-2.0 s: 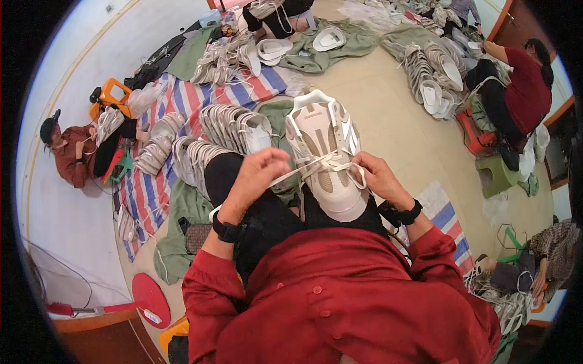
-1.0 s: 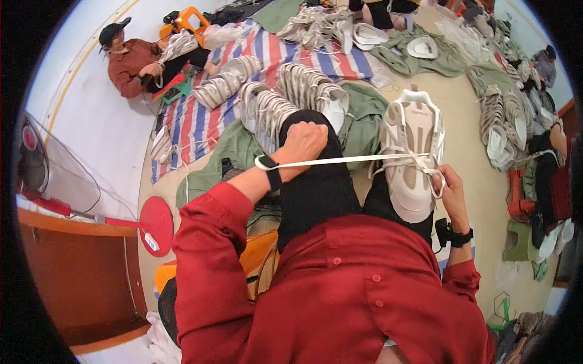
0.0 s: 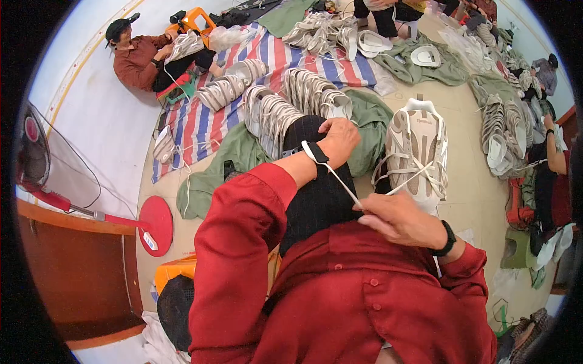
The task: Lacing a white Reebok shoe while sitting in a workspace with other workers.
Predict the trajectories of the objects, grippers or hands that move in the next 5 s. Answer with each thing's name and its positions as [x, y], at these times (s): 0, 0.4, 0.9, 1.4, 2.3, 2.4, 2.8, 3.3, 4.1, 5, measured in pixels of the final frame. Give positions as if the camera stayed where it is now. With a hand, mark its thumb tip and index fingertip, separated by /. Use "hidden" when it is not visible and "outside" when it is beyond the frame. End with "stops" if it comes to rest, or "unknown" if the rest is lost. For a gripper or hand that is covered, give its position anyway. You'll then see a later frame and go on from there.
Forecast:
white and beige Reebok shoe: [417, 155] [423, 161] [426, 167] [419, 164] [419, 164] [419, 164] [420, 163] stops
white shoelace: [410, 177] [423, 169] [422, 164] [419, 171] [420, 168] [419, 168] [421, 167] [428, 163] [423, 160] [422, 158]
left hand: [338, 144]/[337, 140] [342, 142]/[341, 142] [357, 147]/[363, 139] [401, 168]/[401, 160] [397, 165]/[396, 161] [396, 163]/[396, 160] [398, 156]/[399, 155] [402, 144]/[403, 142] [368, 133]/[366, 133] [343, 104]/[340, 102]
right hand: [364, 218]/[363, 209] [435, 178]/[423, 183] [432, 144]/[429, 132] [442, 191]/[443, 186] [467, 162]/[470, 156] [461, 177]/[463, 169] [439, 201]/[439, 190] [465, 170]/[465, 170] [454, 169]/[446, 171] [440, 176]/[438, 178]

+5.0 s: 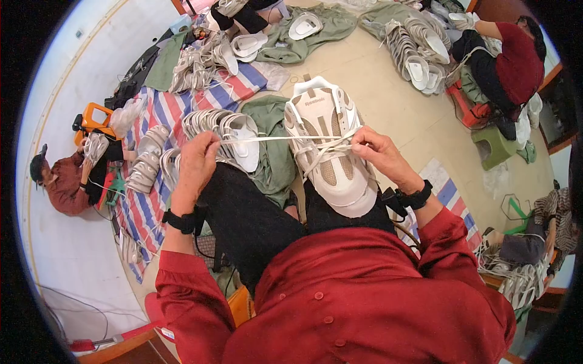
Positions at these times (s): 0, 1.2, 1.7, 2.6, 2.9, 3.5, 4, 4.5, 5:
white shoelace: [323, 144] [335, 149] [332, 149] [332, 150] [330, 151] [327, 150] stops
left hand: [217, 143]/[214, 143] [311, 151]/[312, 144] [314, 155]/[312, 145] [313, 149]/[311, 146] [303, 150]/[305, 150] [265, 155]/[265, 149] [301, 162]/[302, 152] [308, 157]/[306, 151] [296, 150]/[303, 142]
right hand: [355, 148]/[355, 150] [357, 143]/[354, 138] [355, 148]/[361, 156] [359, 145]/[360, 156] [359, 145]/[354, 145] [358, 151]/[354, 147] [363, 147]/[363, 145] [345, 140]/[351, 135] [346, 131]/[346, 128]

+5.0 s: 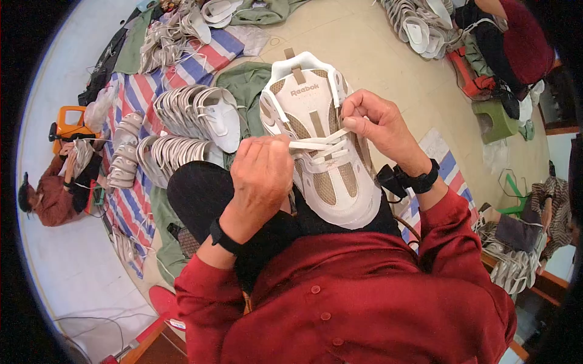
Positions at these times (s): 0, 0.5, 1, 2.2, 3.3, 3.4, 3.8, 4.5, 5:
white shoelace: [321, 146] [319, 144] [332, 143] [336, 127] [324, 152] [322, 148] [322, 143] [320, 141] [324, 138]
left hand: [280, 150]/[288, 141] [268, 148]/[274, 130] [283, 153]/[285, 142] [309, 155]/[302, 142] [287, 99]/[261, 86] [288, 97]/[264, 87] [268, 107]/[260, 90] [279, 154]/[274, 147] [273, 151]/[269, 146]
right hand: [345, 122]/[346, 118] [368, 115]/[365, 107] [515, 78]/[508, 69] [541, 54]/[538, 50] [315, 67]/[295, 71] [319, 65]/[299, 71] [355, 99]/[351, 96] [362, 121]/[363, 119] [375, 108]/[369, 100]

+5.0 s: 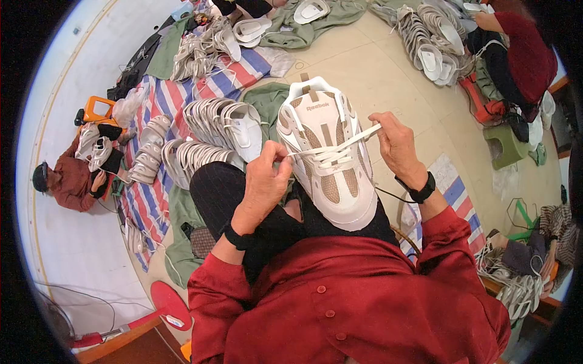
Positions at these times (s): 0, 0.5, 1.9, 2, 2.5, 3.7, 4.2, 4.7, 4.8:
white and beige Reebok shoe: [328, 153] [327, 153] [327, 143] [328, 141] [329, 131] [323, 125] [323, 129] stops
white shoelace: [332, 152] [329, 152] [309, 141] [311, 138] [316, 126] [321, 121] [323, 125] [317, 133] [311, 125]
left hand: [287, 159]/[284, 155] [262, 170]/[264, 165] [221, 210]/[214, 201] [222, 208]/[216, 200] [224, 201]/[218, 194] [191, 242]/[190, 242] [184, 241]/[182, 241] [176, 245]/[175, 248] [173, 244]/[173, 246]
right hand: [378, 128]/[372, 120] [387, 128]/[391, 131] [402, 193]/[401, 195] [400, 196]/[398, 197] [405, 204]/[405, 206] [416, 241]/[418, 241] [432, 239]/[433, 241] [425, 214]/[428, 210] [421, 193]/[422, 187]

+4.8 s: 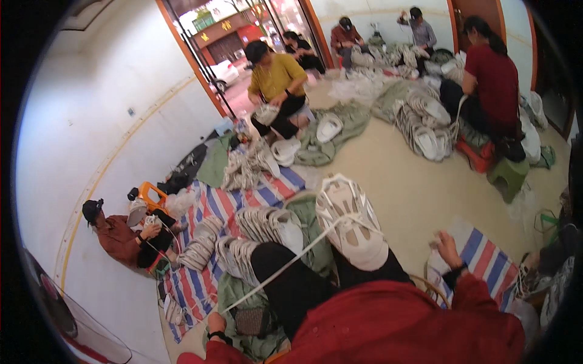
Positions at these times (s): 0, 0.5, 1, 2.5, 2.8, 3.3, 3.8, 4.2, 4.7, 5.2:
white shoelace: [344, 220] [348, 221] [349, 220] [352, 223] [351, 220] [352, 225] [349, 230] [354, 230] stops
left hand: [220, 312]/[219, 315] [214, 292]/[215, 291] [296, 228]/[297, 225] [331, 222]/[334, 213] [331, 221]/[336, 210] [330, 217]/[333, 205] [332, 232]/[334, 222] [332, 239]/[339, 227] [336, 235]/[342, 226] [338, 229]/[340, 224]
right hand: [437, 245]/[437, 240] [364, 205]/[364, 206] [368, 206]/[368, 207] [364, 206]/[366, 207] [366, 204]/[365, 202] [354, 200]/[352, 198] [357, 214]/[358, 212] [365, 214]/[361, 216] stops

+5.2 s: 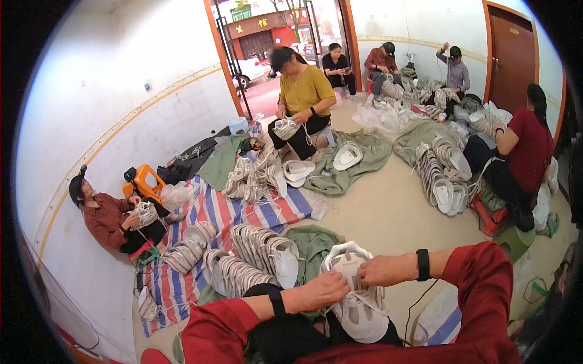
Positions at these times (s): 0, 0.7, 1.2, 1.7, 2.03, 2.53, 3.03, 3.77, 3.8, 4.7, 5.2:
white and beige Reebok shoe: [356, 293] [356, 292] [357, 294] [360, 294] [358, 293] [357, 294] [357, 292] [354, 281] [356, 281] [363, 299] [350, 291]
white shoelace: [356, 298] [357, 297] [363, 296] [364, 298] [362, 295] [363, 297] [360, 294] [371, 285] [374, 287] [337, 289] [345, 282]
left hand: [339, 295]/[341, 291] [339, 295]/[343, 291] [344, 295]/[345, 290] [348, 292]/[349, 287] [346, 291]/[348, 287] [347, 287]/[346, 285] [350, 278]/[348, 278] [372, 276]/[369, 276] [372, 276]/[370, 275] [373, 295]/[373, 287] [367, 291]/[369, 286]
right hand: [370, 283]/[369, 283] [371, 283]/[368, 284] [377, 281]/[375, 281] [378, 282]/[379, 280] [358, 267]/[363, 266] [355, 274]/[357, 273] [356, 268]/[358, 268] [358, 260]/[365, 261] [358, 260]/[365, 261] [261, 297]/[272, 299] [347, 258]/[336, 248]

